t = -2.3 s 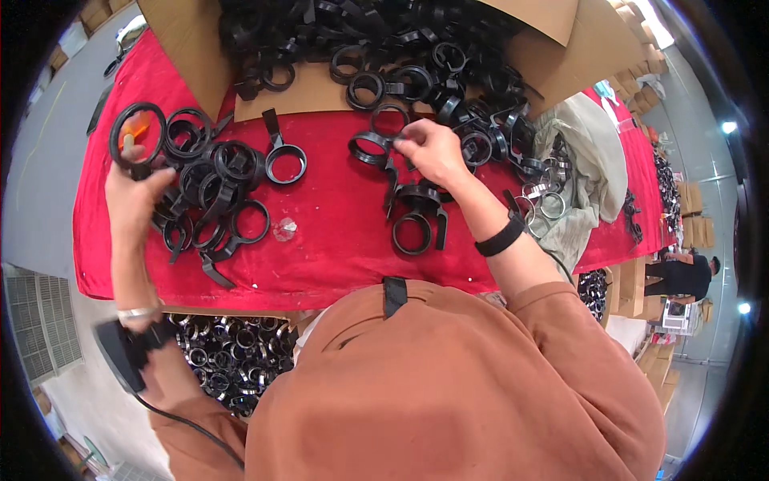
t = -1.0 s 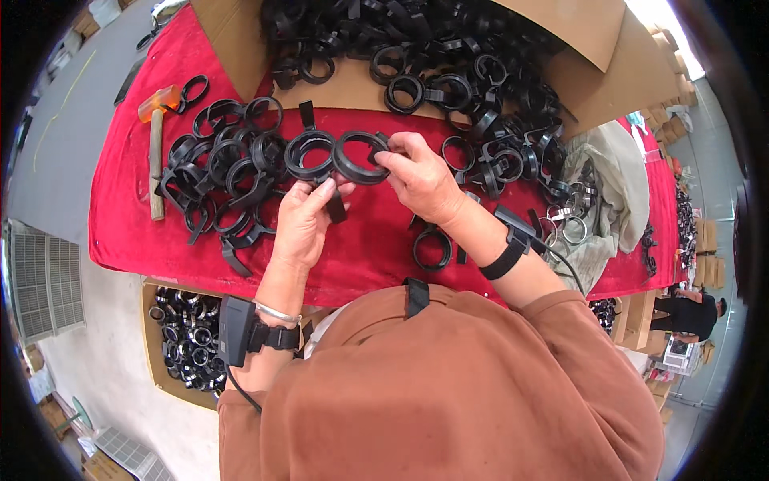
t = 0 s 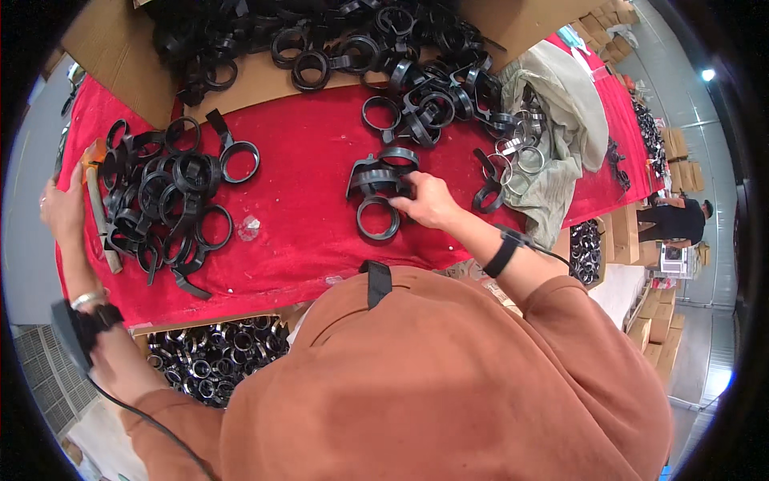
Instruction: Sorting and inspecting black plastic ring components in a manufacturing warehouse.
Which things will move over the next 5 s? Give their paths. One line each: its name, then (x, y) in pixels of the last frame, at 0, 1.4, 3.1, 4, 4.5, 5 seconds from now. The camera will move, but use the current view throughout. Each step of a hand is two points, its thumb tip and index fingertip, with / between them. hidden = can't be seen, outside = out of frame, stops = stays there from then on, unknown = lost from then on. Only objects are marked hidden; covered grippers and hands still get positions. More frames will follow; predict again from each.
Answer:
black plastic ring with tab: (379, 180) (353, 108) (339, 195) (273, 167) (232, 158) hidden
black plastic ring with tab: (377, 219) (323, 115) hidden (328, 143) (289, 158) hidden
black plastic ring with tab: (381, 114) (381, 114) (381, 114) hidden hidden (392, 133)
left hand: (90, 159)/(77, 162) (256, 140)/(299, 141) (321, 219)/(343, 237) (318, 200)/(306, 194) (287, 207)/(268, 184) (151, 130)/(147, 132)
right hand: (399, 198)/(410, 186) (322, 158)/(330, 149) (366, 186)/(354, 167) (358, 141)/(341, 152) (353, 165)/(339, 171) (385, 161)/(397, 158)

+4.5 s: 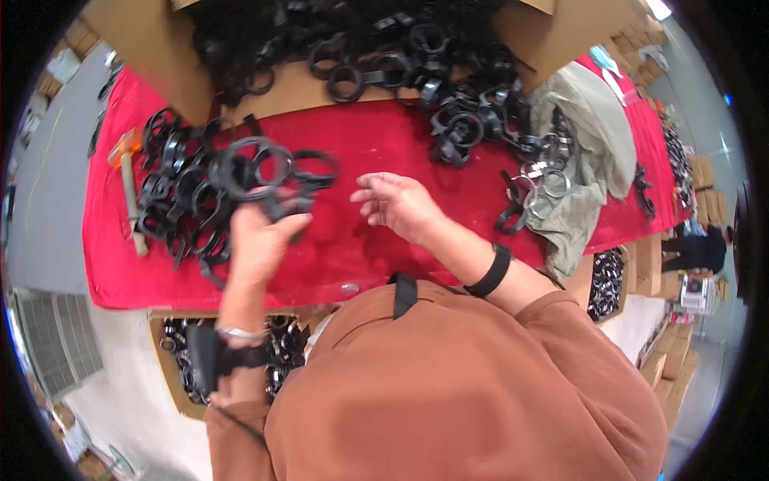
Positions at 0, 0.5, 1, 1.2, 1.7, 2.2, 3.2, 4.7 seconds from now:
black plastic ring with tab: hidden (412, 150) (346, 198) (347, 209) (343, 215) (364, 194) (406, 166) (392, 197)
black plastic ring with tab: hidden (461, 131) (456, 134) (439, 145) (414, 158) (409, 166) (442, 217) (509, 219)
left hand: (306, 219)/(289, 195) (177, 137)/(173, 138) (331, 182)/(341, 192) (336, 192)/(337, 202) (337, 218)/(316, 180) (327, 188)/(336, 166) (385, 216)/(385, 186) (377, 226)/(380, 215)
right hand: (373, 180)/(359, 185) (405, 177)/(417, 174) (447, 167)/(446, 141) (448, 148)/(446, 134) (451, 132)/(445, 145) (446, 140)/(440, 159) (457, 212)/(445, 212) (503, 219)/(504, 207)

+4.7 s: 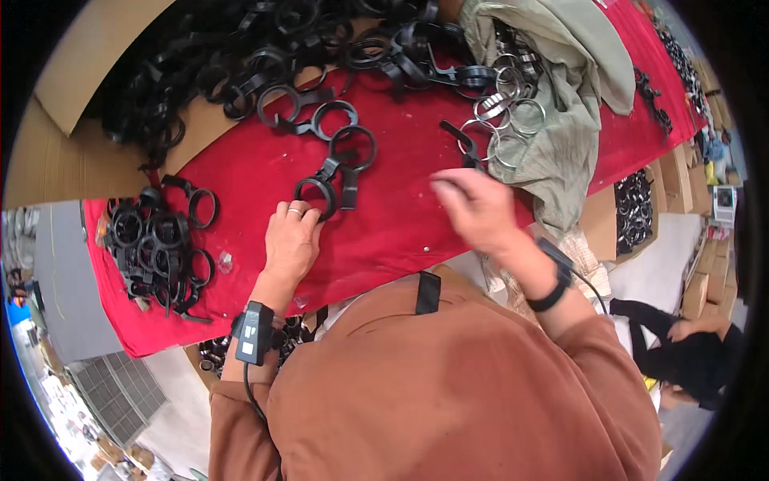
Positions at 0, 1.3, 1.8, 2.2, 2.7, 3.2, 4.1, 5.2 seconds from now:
black plastic ring with tab: (315, 197) (233, 208) (197, 223) (190, 226) (136, 238) (114, 220) hidden hidden
black plastic ring with tab: (451, 189) (290, 194) (264, 193) (243, 189) (180, 216) hidden hidden hidden
black plastic ring with tab: (334, 120) (334, 120) (334, 120) (334, 120) (334, 120) (342, 117) (245, 170) (210, 198)
black plastic ring with tab: (279, 106) (279, 106) (279, 106) (279, 106) (279, 106) (279, 106) (291, 101) (263, 158)
left hand: (316, 227)/(315, 216) (255, 215)/(258, 210) (228, 240)/(227, 227) (221, 236)/(219, 223) (178, 239)/(169, 232) (102, 243)/(92, 243) (256, 192)/(264, 192) (246, 212)/(237, 201)
right hand: (446, 188)/(446, 172) (336, 229)/(332, 207) (302, 254)/(302, 245) (286, 249)/(284, 246) (287, 218)/(280, 211) (347, 153)/(345, 135) (338, 99)/(336, 89) (293, 218)/(281, 211)

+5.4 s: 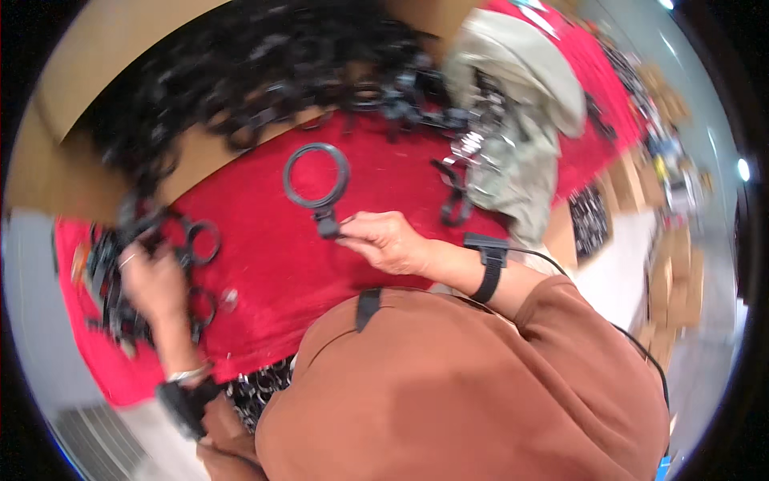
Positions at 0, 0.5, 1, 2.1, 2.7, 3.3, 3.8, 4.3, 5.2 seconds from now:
black plastic ring with tab: (316, 176) (610, 285) hidden hidden hidden hidden hidden hidden hidden
black plastic ring with tab: (455, 208) (455, 208) (455, 208) (390, 202) (314, 179) (325, 176) hidden hidden hidden
black plastic ring with tab: hidden hidden hidden (470, 113) (448, 112) (397, 195) (223, 251) (230, 248) (230, 248)
black plastic ring with tab: hidden hidden hidden hidden hidden hidden (401, 108) (368, 178) (379, 204)
left hand: (156, 249)/(145, 239) (125, 228)/(98, 214) (227, 211)/(212, 183) (348, 259)/(328, 229) (334, 232)/(323, 212) (343, 232)/(329, 203) (199, 283)/(168, 255) (348, 217)/(339, 210) (330, 234)/(315, 205)
right hand: (346, 246)/(340, 238) (582, 292)/(581, 293) (546, 299)/(536, 291) (393, 228)/(390, 215) (445, 110)/(440, 104) (368, 173)/(364, 183) (392, 125)/(410, 101) (366, 188)/(371, 158) (367, 156)/(345, 173)

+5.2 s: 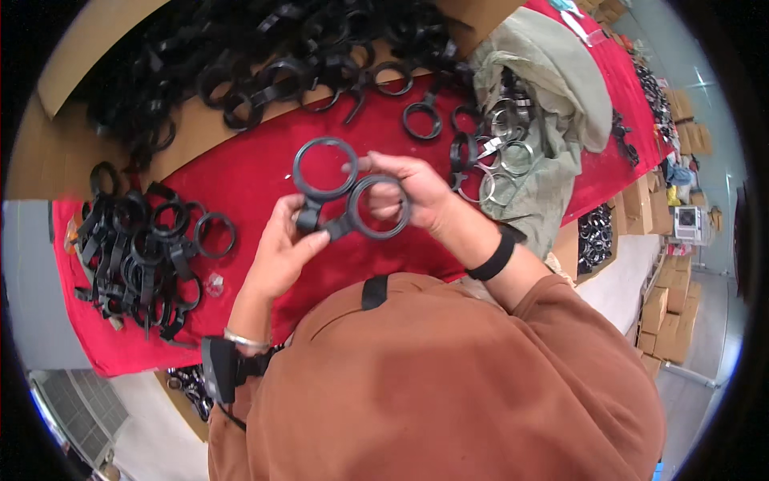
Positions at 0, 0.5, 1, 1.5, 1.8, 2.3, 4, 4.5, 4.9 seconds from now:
black plastic ring with tab: (421, 120) (420, 119) (391, 237) (306, 202) (318, 181) (203, 189) hidden hidden hidden
black plastic ring with tab: (461, 153) (461, 153) (461, 153) (431, 155) (390, 200) (271, 206) hidden hidden hidden
black plastic ring with tab: hidden hidden hidden hidden hidden hidden (254, 178) (186, 206) hidden
black plastic ring with tab: hidden hidden hidden hidden hidden hidden (376, 178) (314, 189) (323, 190)
left hand: (322, 235)/(310, 200) (137, 224)/(105, 193) (369, 284)/(375, 264) (313, 238)/(310, 229) (325, 217)/(328, 197) (237, 247)/(213, 222) (287, 244)/(294, 225) (233, 258)/(239, 238) (328, 269)/(315, 225)
right hand: (373, 154)/(346, 170) (410, 143)/(411, 135) (403, 205)/(382, 202) (449, 165)/(435, 154) (381, 173)/(369, 181) (368, 152)/(369, 155) (386, 146)/(372, 149) (327, 153)/(316, 162) (319, 187)/(312, 183)

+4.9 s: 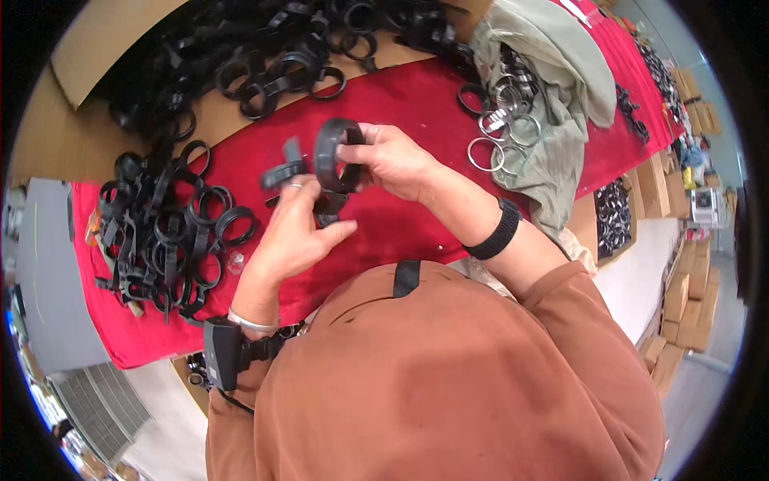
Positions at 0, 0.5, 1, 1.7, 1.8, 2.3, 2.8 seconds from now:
black plastic ring with tab: (339, 154) (579, 260) hidden hidden hidden hidden hidden
black plastic ring with tab: (324, 214) (324, 214) (318, 193) (238, 239) (238, 239) (238, 239) hidden
black plastic ring with tab: (472, 99) (472, 99) (472, 99) (475, 99) (476, 99) (314, 181) (223, 170)
left hand: (347, 231)/(332, 190) (311, 212)/(327, 162) (305, 190)/(298, 171) (128, 216)/(112, 185) (166, 211)/(155, 178) (322, 209)/(324, 205) (253, 196)/(243, 186)
right hand: (335, 150)/(329, 149) (581, 261)/(574, 258) (559, 280)/(556, 281) (465, 108)/(470, 94) (463, 110)/(469, 104) (312, 116)/(315, 97) (319, 17)/(322, 19)

